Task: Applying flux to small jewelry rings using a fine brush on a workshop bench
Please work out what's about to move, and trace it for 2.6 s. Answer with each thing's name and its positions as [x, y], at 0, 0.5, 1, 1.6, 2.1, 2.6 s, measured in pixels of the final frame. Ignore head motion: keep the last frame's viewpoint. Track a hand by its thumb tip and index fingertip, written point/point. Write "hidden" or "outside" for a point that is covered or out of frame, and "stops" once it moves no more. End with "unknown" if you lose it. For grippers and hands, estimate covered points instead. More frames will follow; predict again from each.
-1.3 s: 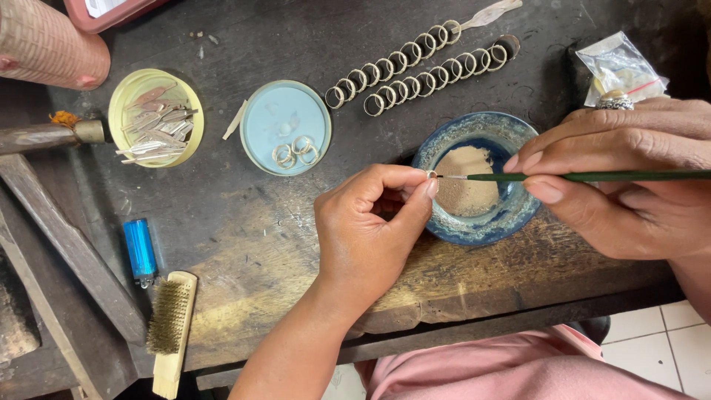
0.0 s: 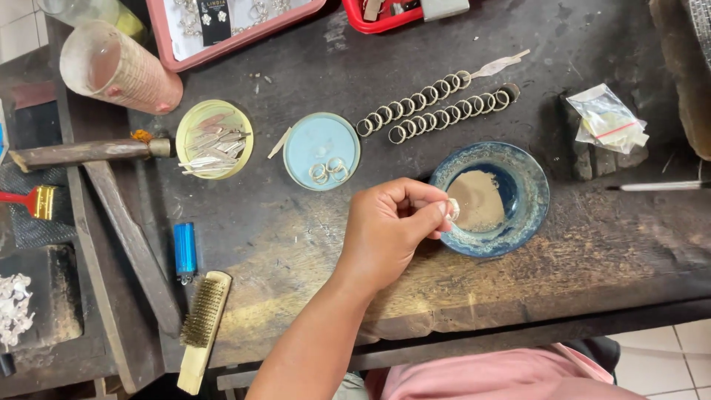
small silver ring: [452, 209] [448, 199] [440, 192] [437, 192] [437, 191] [467, 246]
fine green-handled brush: hidden [583, 143] [572, 184] [572, 196] [603, 181] [552, 266]
left hand: [446, 208]/[450, 202] [444, 197]/[446, 197] [438, 193]/[439, 193] [437, 195]/[441, 202] [434, 189]/[434, 192] [467, 243]/[467, 248]

